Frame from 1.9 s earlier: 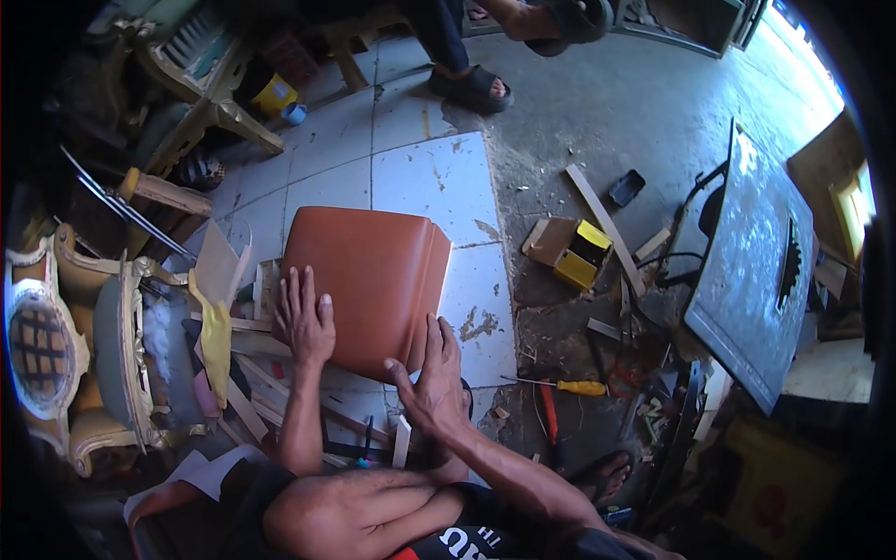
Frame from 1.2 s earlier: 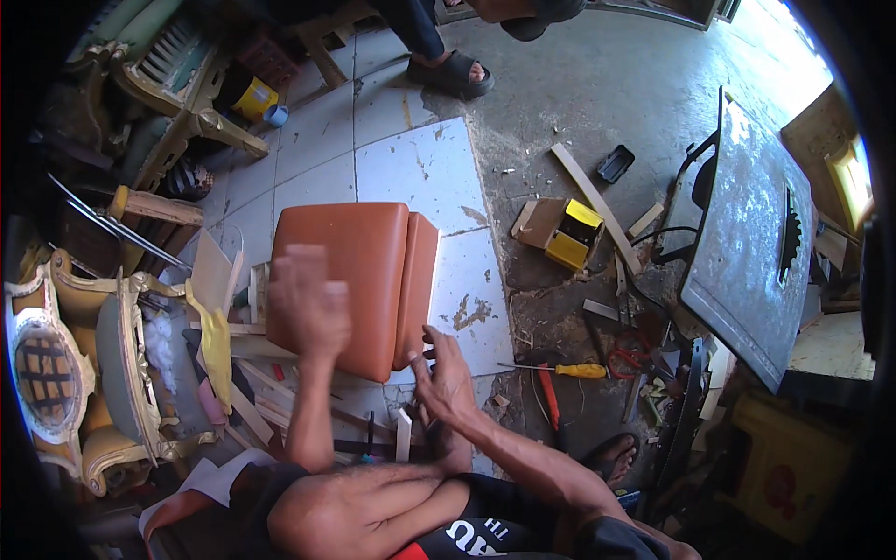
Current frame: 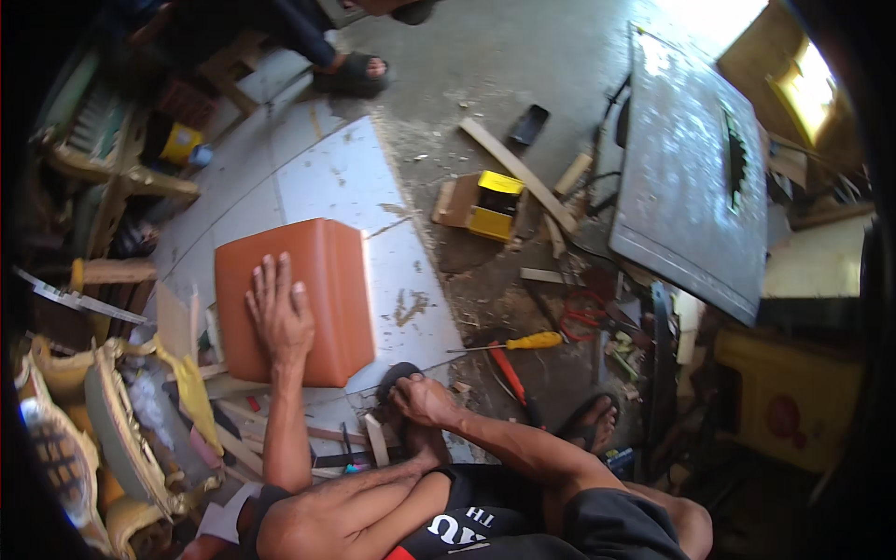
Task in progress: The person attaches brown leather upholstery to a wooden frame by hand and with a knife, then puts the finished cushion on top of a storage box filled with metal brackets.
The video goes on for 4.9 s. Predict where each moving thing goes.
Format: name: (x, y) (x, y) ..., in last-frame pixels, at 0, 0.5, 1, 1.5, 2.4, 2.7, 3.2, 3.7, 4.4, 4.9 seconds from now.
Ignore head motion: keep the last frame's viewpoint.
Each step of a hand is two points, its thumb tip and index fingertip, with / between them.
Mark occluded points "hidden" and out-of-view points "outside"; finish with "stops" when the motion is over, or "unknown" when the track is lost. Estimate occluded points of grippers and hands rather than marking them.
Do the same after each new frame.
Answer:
brown leather cushion lid: (277, 301) (279, 294) (277, 296) (282, 295) (309, 254) (302, 256) (309, 256) (310, 255) (302, 258) (302, 247)
brown leather-covered storage box: (353, 297) (353, 297) (353, 297) (354, 296) (359, 325) (358, 320) hidden hidden (376, 264) (376, 264)
left hand: (304, 289)/(287, 258) (354, 373)/(359, 354) (361, 366)/(358, 360) (358, 377)/(357, 370) (294, 338)/(284, 338) (296, 341)/(287, 343) (302, 343)/(283, 346) (307, 344)/(286, 343) (342, 303)/(315, 267) (368, 317)/(332, 269)
right hand: (395, 395)/(402, 390) (395, 397)/(400, 394) (375, 278)/(381, 278) (303, 250)/(326, 221) (368, 258)/(401, 234) (366, 261)/(400, 234) (378, 257)/(405, 234) (324, 261)/(323, 213) (325, 260)/(321, 221) (358, 243)/(354, 217)

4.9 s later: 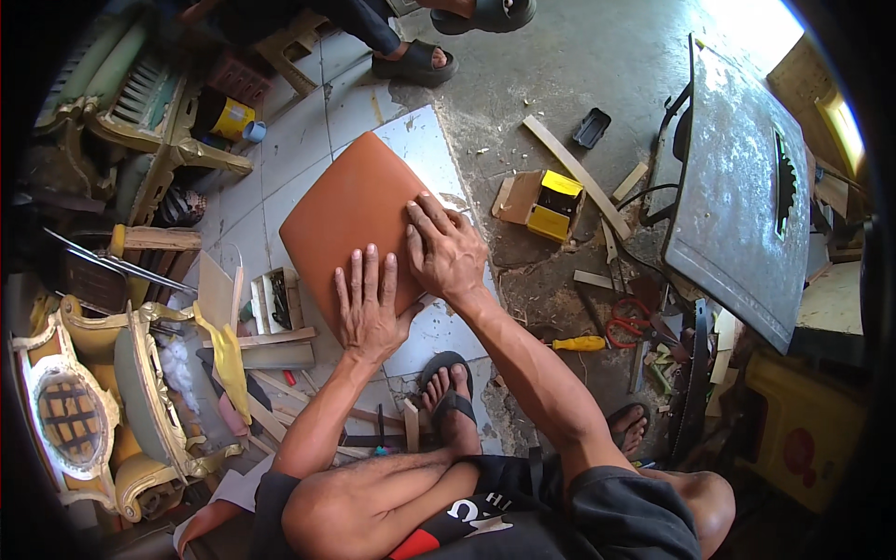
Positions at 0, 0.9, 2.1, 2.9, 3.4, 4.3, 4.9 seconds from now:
right hand: (414, 231)/(412, 205) (407, 388)/(411, 392) (410, 388)/(409, 385) (433, 184)/(455, 176) (431, 217)/(447, 209) (401, 214)/(432, 187) (404, 214)/(434, 186)

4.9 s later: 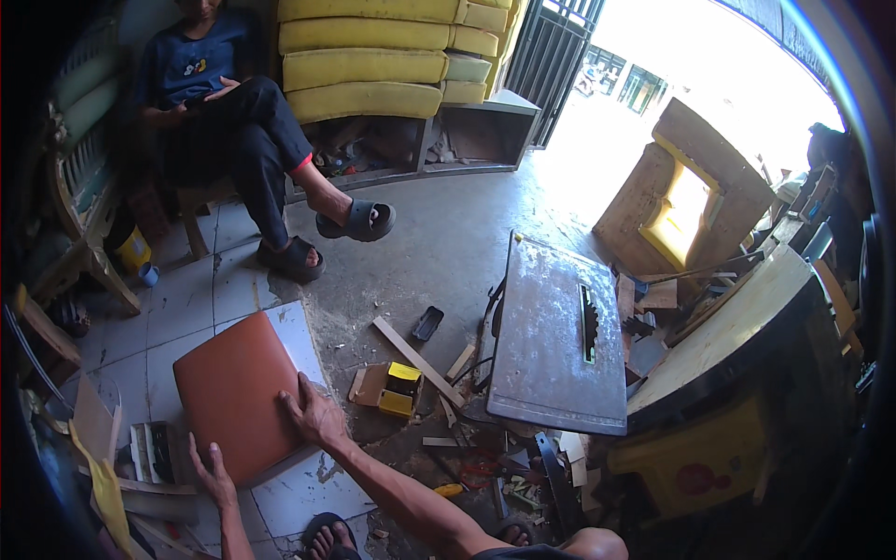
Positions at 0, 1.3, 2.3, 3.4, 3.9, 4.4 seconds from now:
right hand: (282, 394)/(304, 373) (282, 394)/(304, 375) (282, 394)/(304, 376) (282, 395)/(304, 376) (291, 387)/(307, 382) (302, 398)/(313, 382)

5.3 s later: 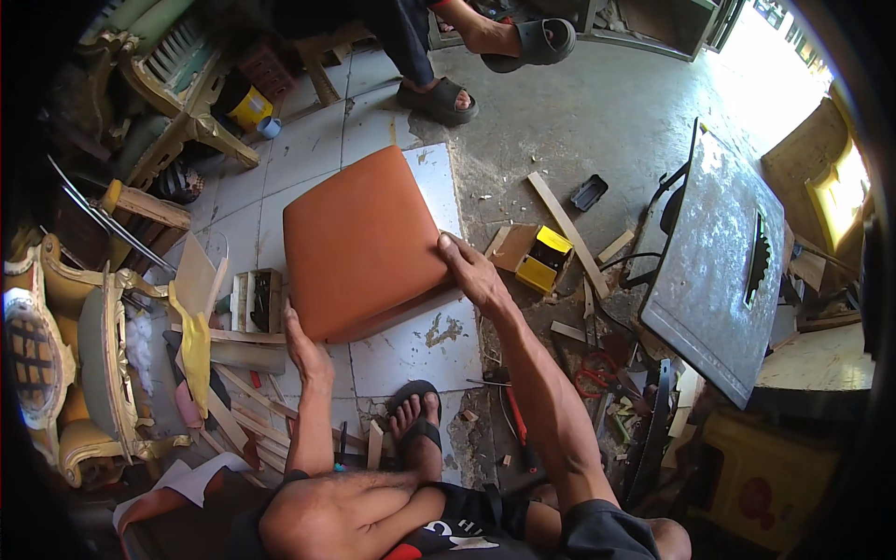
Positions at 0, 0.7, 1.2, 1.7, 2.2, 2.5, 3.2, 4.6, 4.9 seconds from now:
right hand: (441, 241)/(448, 236) (425, 256)/(448, 239) stops

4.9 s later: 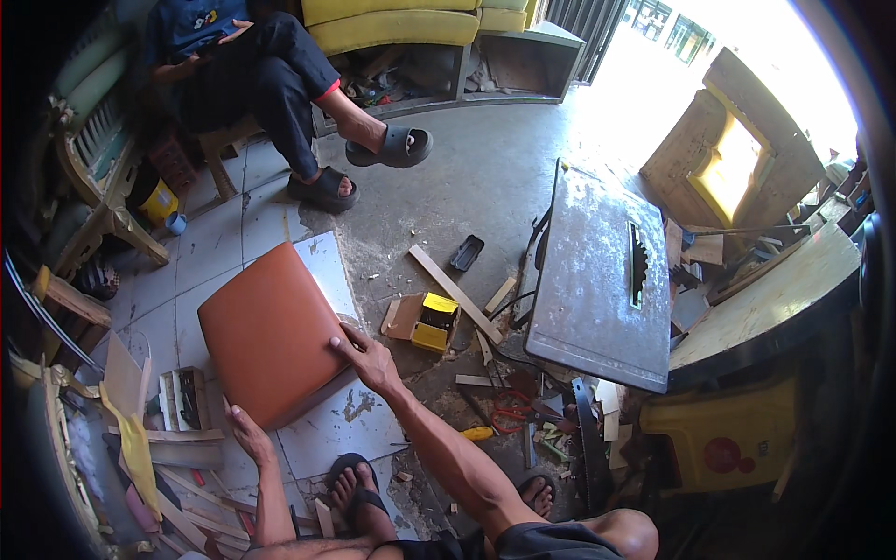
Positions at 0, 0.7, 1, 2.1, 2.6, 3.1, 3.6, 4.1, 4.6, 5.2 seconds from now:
brown leather cushion lid: (276, 333) (276, 334) (275, 333) (273, 333) (271, 332) (264, 335) (249, 320) (243, 319) (247, 315) (252, 325)
small metal latch: hidden hidden hidden hidden hidden (463, 381) (419, 349) (426, 347) (397, 356) (356, 368)
left hand: (233, 408)/(223, 395) (230, 409)/(221, 396) (235, 411)/(227, 399) (240, 415)/(221, 407) (247, 410)/(213, 392) (255, 411)/(220, 390) (221, 389)/(187, 366) (214, 385)/(179, 362) (222, 383)/(187, 361) (241, 401)/(202, 377)
right hand: (334, 340)/(346, 325) (350, 343)/(356, 328) (346, 348)/(350, 335) (344, 350)/(352, 334) (455, 346)/(451, 341) (475, 388)/(475, 374) (429, 367)/(428, 343) (441, 347)/(446, 345) (441, 331)/(436, 322) (361, 375)/(364, 375)

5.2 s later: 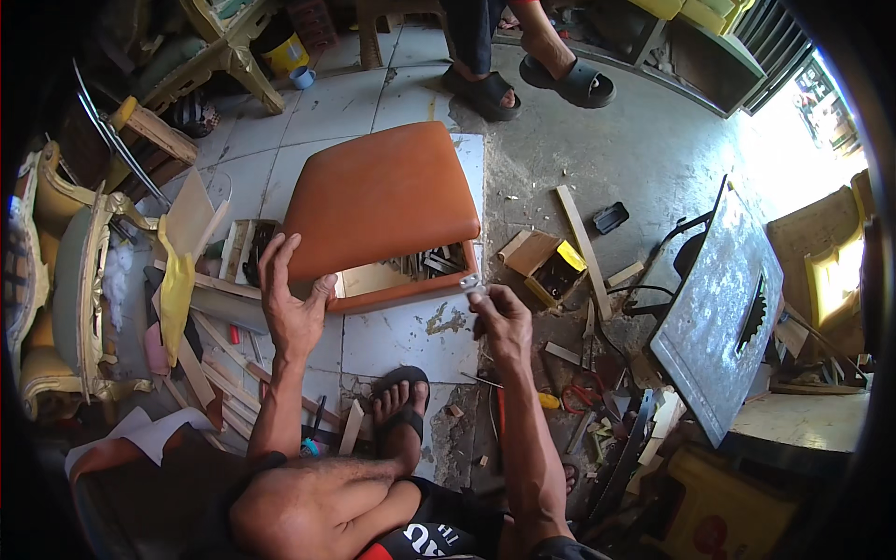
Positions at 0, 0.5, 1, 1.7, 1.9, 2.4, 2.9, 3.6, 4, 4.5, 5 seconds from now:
brown leather cushion lid: (381, 197) (390, 216) stops
small metal latch: (470, 284) (434, 298) (428, 305) (426, 301) (426, 294) (419, 301) (410, 305) stops
left hand: (332, 275)/(296, 235) (359, 306)/(329, 271) (365, 310)/(337, 281) (352, 304)/(328, 273) (345, 299)/(323, 266) (348, 302)/(324, 270) (349, 302)/(323, 270) (385, 316)/(355, 276) (399, 305)/(366, 274) stops
right hand: (474, 294)/(475, 295) (439, 310)/(440, 305) (430, 305)/(436, 300) (429, 308)/(428, 305) (435, 302)/(435, 294) (432, 307)/(432, 300) (424, 311)/(421, 300) (423, 300)/(423, 297) stops

